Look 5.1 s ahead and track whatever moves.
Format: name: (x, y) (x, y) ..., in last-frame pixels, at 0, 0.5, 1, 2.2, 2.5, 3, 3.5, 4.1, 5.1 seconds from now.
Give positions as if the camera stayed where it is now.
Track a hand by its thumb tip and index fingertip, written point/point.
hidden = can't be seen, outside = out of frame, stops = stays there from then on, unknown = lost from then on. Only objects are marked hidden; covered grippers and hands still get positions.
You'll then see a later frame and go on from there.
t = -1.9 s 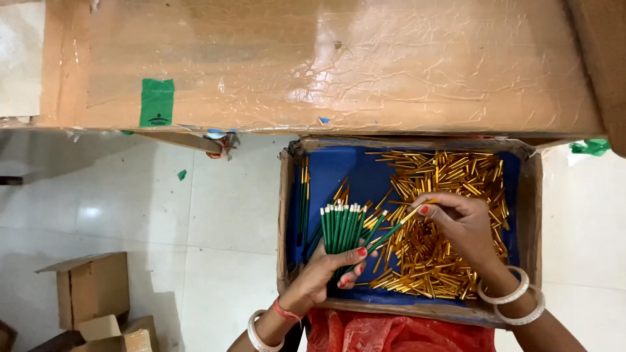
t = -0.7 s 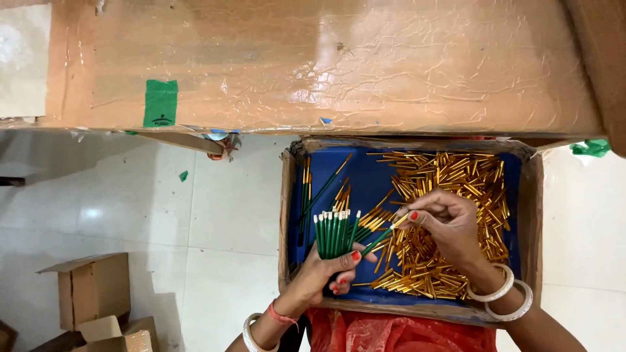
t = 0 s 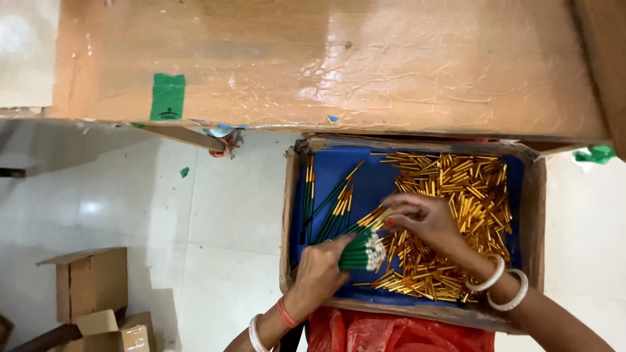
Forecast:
bundle of green brush handles: (358, 254) (338, 245) (338, 237) (324, 231) (336, 229) (340, 229) (338, 243) (358, 238) (387, 244)
gold brush tip: hidden hidden hidden hidden (419, 203) (406, 211) hidden hidden hidden
left hand: (349, 260)/(353, 233) (356, 260)/(364, 250) (361, 252)/(366, 256) (348, 238)/(353, 238) (358, 242)/(364, 246) (363, 241)/(366, 240) (332, 252)/(339, 227) (377, 260)/(381, 251) (403, 262)/(409, 266)
right hand: (392, 214)/(386, 203) (393, 210)/(391, 190) (409, 202)/(402, 201) (415, 203)/(419, 197) (421, 201)/(415, 195) (405, 209)/(403, 206) (402, 191)/(401, 177) (422, 241)/(429, 231) (469, 245)/(466, 234)

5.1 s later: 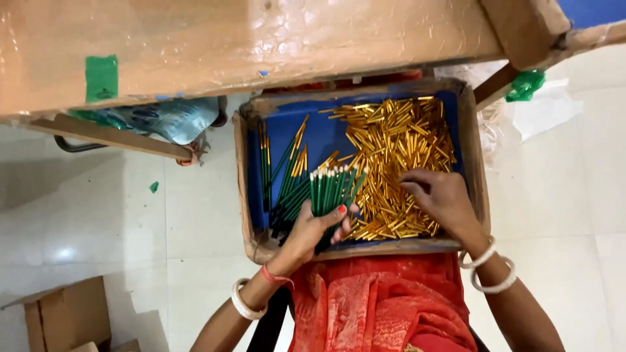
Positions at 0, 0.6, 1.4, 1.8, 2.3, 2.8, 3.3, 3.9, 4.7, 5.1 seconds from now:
bundle of green brush handles: (330, 194) (311, 201) (306, 206) (299, 198) (310, 200) (322, 222) (286, 202) (296, 204) (294, 204) (304, 198)
gold brush tip: hidden hidden hidden hidden (373, 182) (357, 189) hidden hidden hidden hidden
left hand: (345, 206)/(354, 211) (330, 216)/(336, 223) (291, 220)/(293, 191) (321, 207)/(328, 212) (330, 215)/(335, 225) (313, 230)/(325, 222) (308, 209)/(320, 201) (318, 215)/(329, 227) (315, 211)/(320, 210) (325, 215)/(330, 211)
right hand: (405, 184)/(402, 176) (384, 182)/(384, 178) (375, 180)/(380, 174) (387, 178)/(387, 169) (384, 179)/(382, 167) (374, 181)/(363, 174) (367, 178)/(364, 168) (363, 178)/(358, 174) (409, 143)/(408, 134) (408, 146)/(407, 140)

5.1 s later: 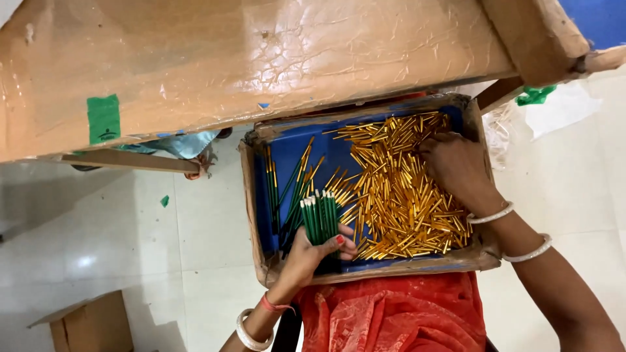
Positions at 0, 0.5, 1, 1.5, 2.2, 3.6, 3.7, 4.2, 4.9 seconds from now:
bundle of green brush handles: (320, 219) (327, 227) (328, 226) (340, 247) (303, 223) (328, 222) (327, 223) (341, 240) (329, 223)
gold brush tip: hidden (406, 202) (392, 210) (371, 210) hidden hidden hidden hidden hidden
gold brush tip: hidden hidden hidden hidden hidden (393, 209) (390, 210) (362, 204) hidden
left hand: (342, 236)/(348, 231) (347, 241)/(351, 244) (348, 244)/(357, 259) (332, 252)/(343, 234) (324, 219)/(336, 224) (348, 239)/(362, 250) (347, 237)/(361, 250) (325, 252)/(334, 223) (348, 239)/(354, 234)
right hand: (426, 158)/(424, 150) (412, 199)/(406, 194) (401, 204)/(391, 201) (377, 209)/(369, 205) (402, 190)/(412, 185) (402, 204)/(391, 201) (400, 203)/(390, 201) (373, 210)/(371, 200) (419, 185)/(412, 176)

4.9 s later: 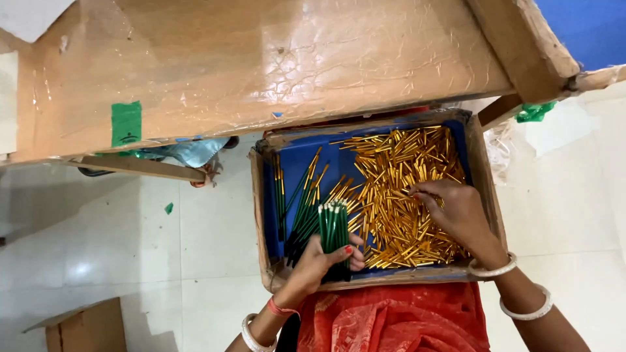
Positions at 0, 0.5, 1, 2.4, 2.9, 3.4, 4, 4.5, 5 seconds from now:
bundle of green brush handles: (334, 231) (349, 236) (346, 241) (336, 240) (336, 236) (334, 233) (308, 228) (324, 229) (330, 232)
gold brush tip: (412, 193) (416, 202) (394, 217) hidden hidden hidden hidden hidden hidden
gold brush tip: hidden hidden hidden (402, 213) (400, 222) (394, 226) hidden hidden hidden
left hand: (351, 246)/(358, 241) (365, 250)/(370, 263) (363, 255)/(357, 256) (351, 251)/(349, 275) (353, 248)/(350, 273) (349, 247)/(346, 272) (316, 228)/(324, 217) (344, 242)/(360, 254) (349, 246)/(364, 262)
right hand: (420, 196)/(414, 187) (418, 202)/(411, 193) (397, 211)/(397, 209) (413, 213)/(409, 203) (412, 220)/(408, 212) (402, 217)/(398, 215) (392, 197)/(397, 200) (406, 200)/(402, 186) (397, 209)/(392, 201)

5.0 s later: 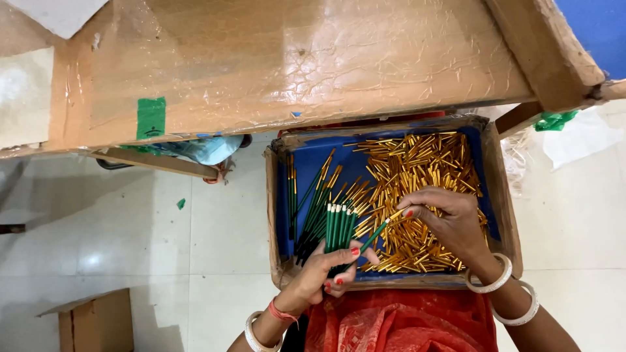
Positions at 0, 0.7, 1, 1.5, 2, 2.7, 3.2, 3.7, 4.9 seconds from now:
bundle of green brush handles: (338, 230) (355, 247) (335, 225) (341, 231) (350, 236) (362, 243) (338, 229) (343, 226) (354, 228)
gold brush tip: (398, 214) (369, 219) hidden hidden hidden hidden hidden hidden hidden
left hand: (358, 245)/(371, 261) (341, 256)/(354, 231) (318, 239)/(325, 210) (352, 244)/(362, 244) (362, 250)/(368, 267) (351, 253)/(357, 235) (336, 240)/(344, 224) (359, 240)/(373, 251) (356, 241)/(368, 237)
right hand: (406, 210)/(401, 202) (388, 213)/(385, 206) (398, 224)/(396, 214) (408, 224)/(404, 220) (404, 210)/(397, 206) (394, 210)/(389, 209) (412, 227)/(408, 218) (408, 208)/(401, 207) (408, 214)/(405, 206)

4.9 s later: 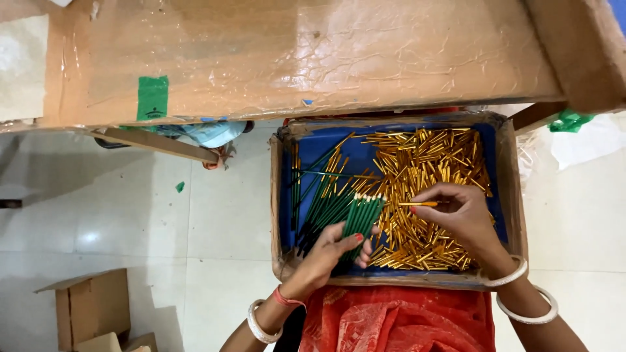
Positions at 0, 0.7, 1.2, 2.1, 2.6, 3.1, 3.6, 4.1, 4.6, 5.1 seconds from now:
bundle of green brush handles: (361, 220) (367, 229) (362, 226) (368, 226) (371, 228) (369, 225) (352, 210) (374, 230) (359, 224) (351, 209)
gold brush tip: (415, 203) (409, 204) (386, 208) hidden hidden hidden hidden hidden hidden hidden
gold brush tip: hidden hidden hidden hidden (407, 204) (393, 206) hidden hidden hidden hidden
gold brush tip: hidden hidden hidden hidden hidden hidden hidden (417, 200) (392, 208) hidden
left hand: (362, 233)/(375, 230) (369, 241)/(377, 250) (338, 236)/(350, 222) (372, 238)/(374, 251) (374, 241)/(373, 257) (359, 233)/(359, 229) (347, 224)/(360, 227) (376, 242)/(383, 254) (345, 231)/(352, 226) (344, 224)/(355, 225)
right hand: (417, 209)/(415, 200) (419, 197)/(411, 193) (400, 205)/(395, 199) (414, 201)/(408, 194) (409, 203)/(401, 203) (398, 203)/(391, 206) (426, 214)/(426, 213) (427, 193)/(426, 187) (407, 205)/(404, 203) (410, 217)/(416, 222)

